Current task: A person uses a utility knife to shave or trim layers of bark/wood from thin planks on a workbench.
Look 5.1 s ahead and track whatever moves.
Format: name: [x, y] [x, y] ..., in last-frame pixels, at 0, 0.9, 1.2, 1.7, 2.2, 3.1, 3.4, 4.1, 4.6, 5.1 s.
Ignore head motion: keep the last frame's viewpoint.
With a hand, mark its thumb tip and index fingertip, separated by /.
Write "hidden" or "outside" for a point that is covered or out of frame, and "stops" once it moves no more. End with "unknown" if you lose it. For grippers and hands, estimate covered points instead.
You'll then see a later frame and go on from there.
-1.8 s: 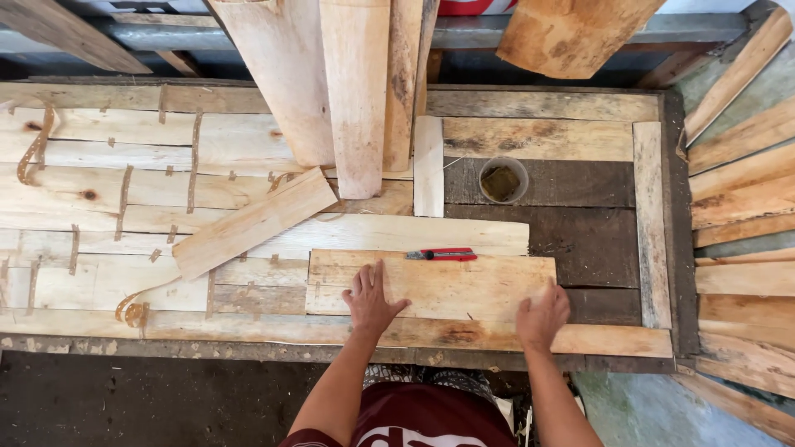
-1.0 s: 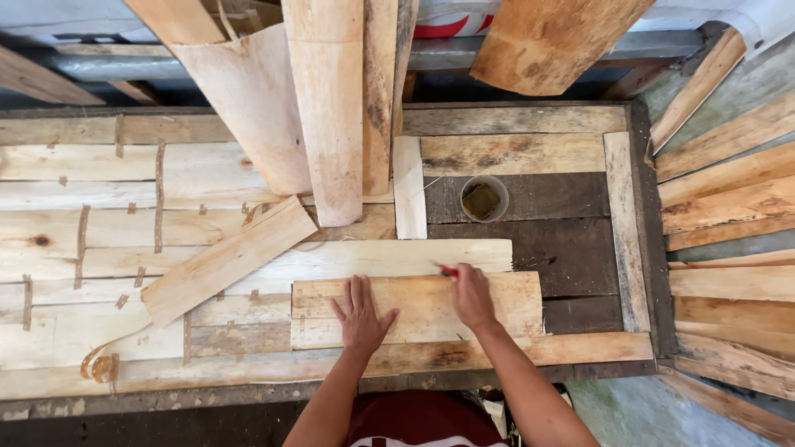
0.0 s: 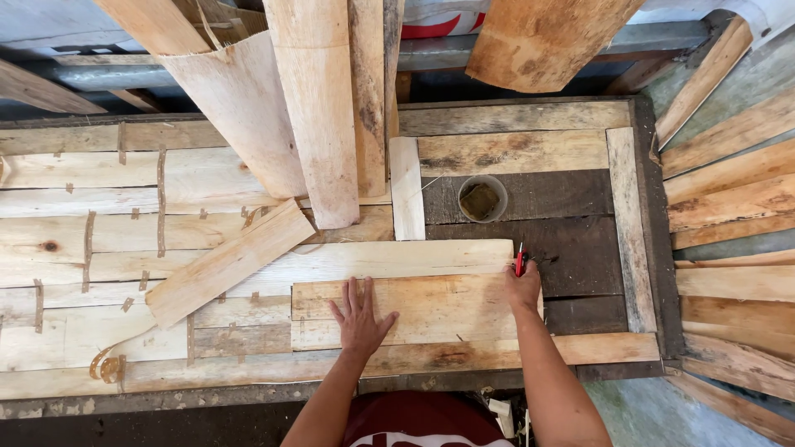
red utility knife: [520, 261] [500, 260] [428, 243] [428, 226] [356, 258] [336, 254] [335, 254] [341, 255] stops
left hand: [397, 314]/[366, 278] [399, 315]/[364, 274] [386, 298]/[364, 271] stops
right hand: [506, 265]/[517, 263] [496, 264]/[502, 262] [422, 248]/[433, 242] [418, 237]/[432, 226] [366, 266]/[357, 253] [350, 261]/[337, 247] [351, 262]/[336, 247] [361, 260]/[341, 245] stops

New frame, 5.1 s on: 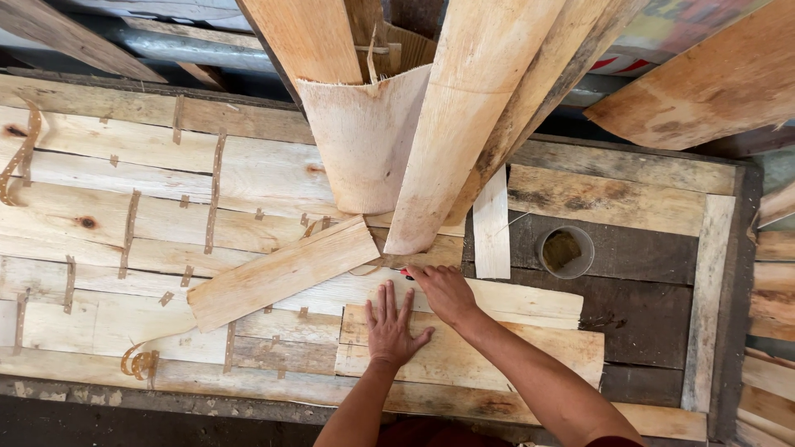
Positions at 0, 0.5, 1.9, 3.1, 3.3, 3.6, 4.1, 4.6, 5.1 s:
red utility knife: [406, 273] [408, 275] [404, 274] [416, 274] [418, 274] [422, 275] [431, 276] stops
right hand: [426, 284]/[409, 266] [429, 283]/[410, 266] [421, 283]/[406, 265] [432, 286]/[416, 266] [435, 286]/[419, 265] [440, 285]/[423, 264] [447, 287]/[430, 267] [451, 286]/[435, 267] [455, 287]/[438, 268]

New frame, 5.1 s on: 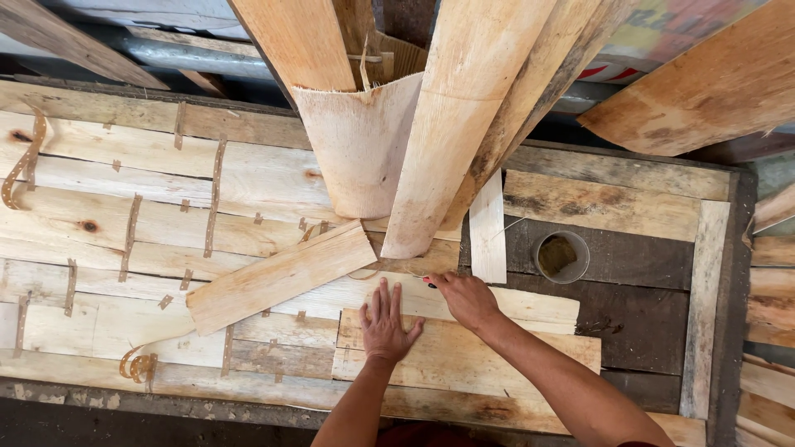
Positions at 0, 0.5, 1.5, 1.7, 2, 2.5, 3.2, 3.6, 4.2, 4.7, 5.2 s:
red utility knife: [430, 282] [437, 282] [460, 285] [465, 285] [473, 286] [499, 295] [516, 289] stops
thin wood sliver: hidden hidden hidden hidden hidden hidden hidden hidden hidden [407, 264] [403, 280]
right hand: [451, 292]/[434, 272] [461, 291]/[444, 275] [483, 293]/[466, 276] [488, 294]/[470, 276] [495, 294]/[478, 278] [516, 302]/[509, 292] [441, 291]/[444, 288] [498, 297]/[505, 278] [431, 298]/[435, 281] [423, 276]/[424, 268] [416, 272]/[420, 270]

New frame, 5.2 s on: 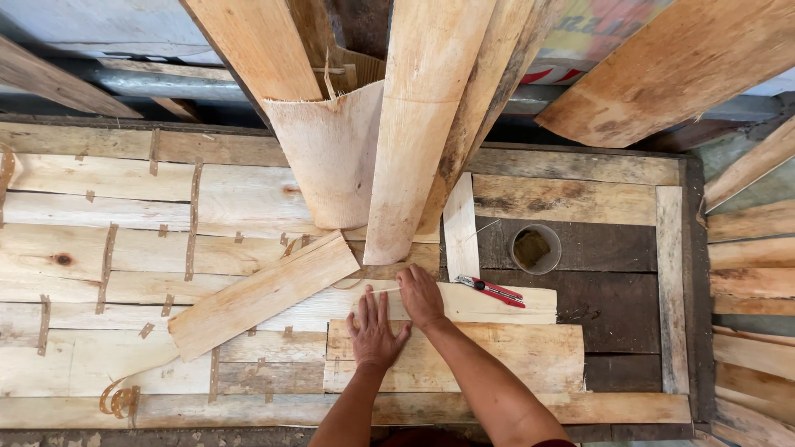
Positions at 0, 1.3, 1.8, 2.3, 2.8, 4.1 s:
thin wood sliver: [385, 289] [438, 404] hidden hidden hidden hidden
left hand: [410, 323]/[382, 292] [413, 348]/[404, 326] [438, 400]/[433, 383] [429, 393]/[423, 384] [420, 342]/[419, 326] [406, 290]/[403, 281]
right hand: [397, 280]/[400, 278] [448, 422]/[452, 420] outside/[474, 440] [482, 420]/[478, 408] [476, 356]/[475, 345] [469, 253]/[474, 249]

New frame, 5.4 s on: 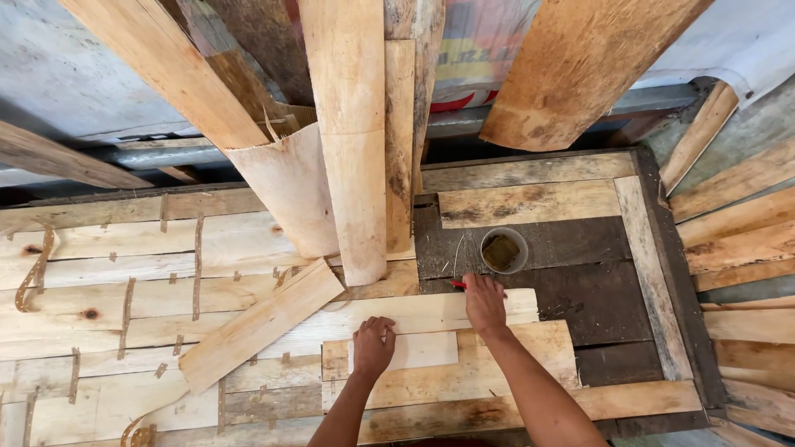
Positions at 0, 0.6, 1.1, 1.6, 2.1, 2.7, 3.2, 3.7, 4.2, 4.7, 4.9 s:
red utility knife: [461, 284] [526, 272] [475, 286] [421, 294] [401, 238] [410, 237] [411, 289] [434, 286] [477, 295] [497, 303] [497, 303]
clear plastic cup with brown contents: [503, 251] [499, 251] [447, 285] [396, 338] stops
long pale veneer plank: [352, 130] [352, 130] [352, 130] [352, 130] [365, 134] [292, 159] [430, 235] [400, 255] [442, 264] [472, 267] [467, 269]
curled brown tape strip: [137, 435] [137, 435] [137, 435] hidden hidden hidden hidden hidden [152, 400] [160, 405] [168, 403]
left hand: [390, 329]/[391, 325] [394, 320]/[394, 315] [379, 304]/[381, 306] [344, 271]/[327, 260] [346, 248]/[349, 247] [313, 259]/[320, 258] [344, 264]/[333, 268] [349, 276]/[325, 266] [326, 285]/[312, 278] [315, 291]/[310, 281] [333, 297]/[297, 276]
right hand: [469, 289]/[466, 282] [513, 261]/[524, 268] [469, 292]/[469, 286] [408, 301]/[419, 302] [386, 237]/[386, 230] [399, 232]/[399, 227] [412, 259]/[409, 261] [432, 257]/[430, 261] [484, 266]/[477, 275] [507, 281]/[500, 283] [506, 281]/[498, 282]

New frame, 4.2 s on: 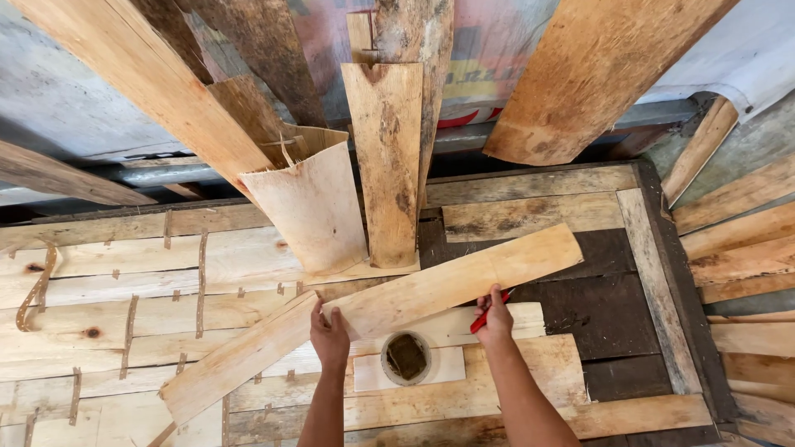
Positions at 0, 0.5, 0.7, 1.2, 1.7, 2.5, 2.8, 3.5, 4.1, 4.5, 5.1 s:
red utility knife: [488, 314] [508, 321] [509, 321] [523, 318] [538, 321] [422, 201] [424, 200] [331, 222] [382, 209] [433, 172] [419, 180]
long pale veneer plank: [452, 283] [481, 284] [477, 286] [496, 282] stops
stained veneer planks bunch: [386, 163] [386, 163] [386, 163] [386, 163] [386, 163] [388, 158] [387, 156] [251, 182] [239, 187] stops
wide curled pale veneer sheet: [311, 211] [311, 211] [311, 211] [311, 211] [311, 211] [311, 211] [306, 199] [222, 207] [211, 209] stops
narrow split veneer plank: [360, 37] [360, 37] [360, 37] [360, 37] [360, 37] [360, 37] [360, 37] [360, 37] [360, 37] [369, 94] [375, 97]
curled brown tape strip: [165, 435] [173, 438] [182, 439] hidden hidden [180, 425] hidden hidden hidden hidden hidden
left hand: [337, 308]/[323, 300] [326, 313]/[320, 303] [345, 321]/[308, 301] [410, 306]/[407, 304] [421, 298]/[418, 292] [306, 236]/[250, 234] [308, 222]/[297, 211] [265, 230]/[261, 221] [255, 255]/[235, 257] [381, 208]/[370, 190] [372, 194]/[370, 199]
right hand: [496, 285]/[488, 294] [519, 298]/[512, 300] [517, 299]/[509, 300] [533, 295]/[526, 297] [540, 296]/[531, 307] [409, 201]/[427, 172] [409, 199]/[410, 192] [311, 220]/[315, 214] [371, 199]/[377, 192] [420, 169]/[431, 153] [406, 175]/[408, 178]

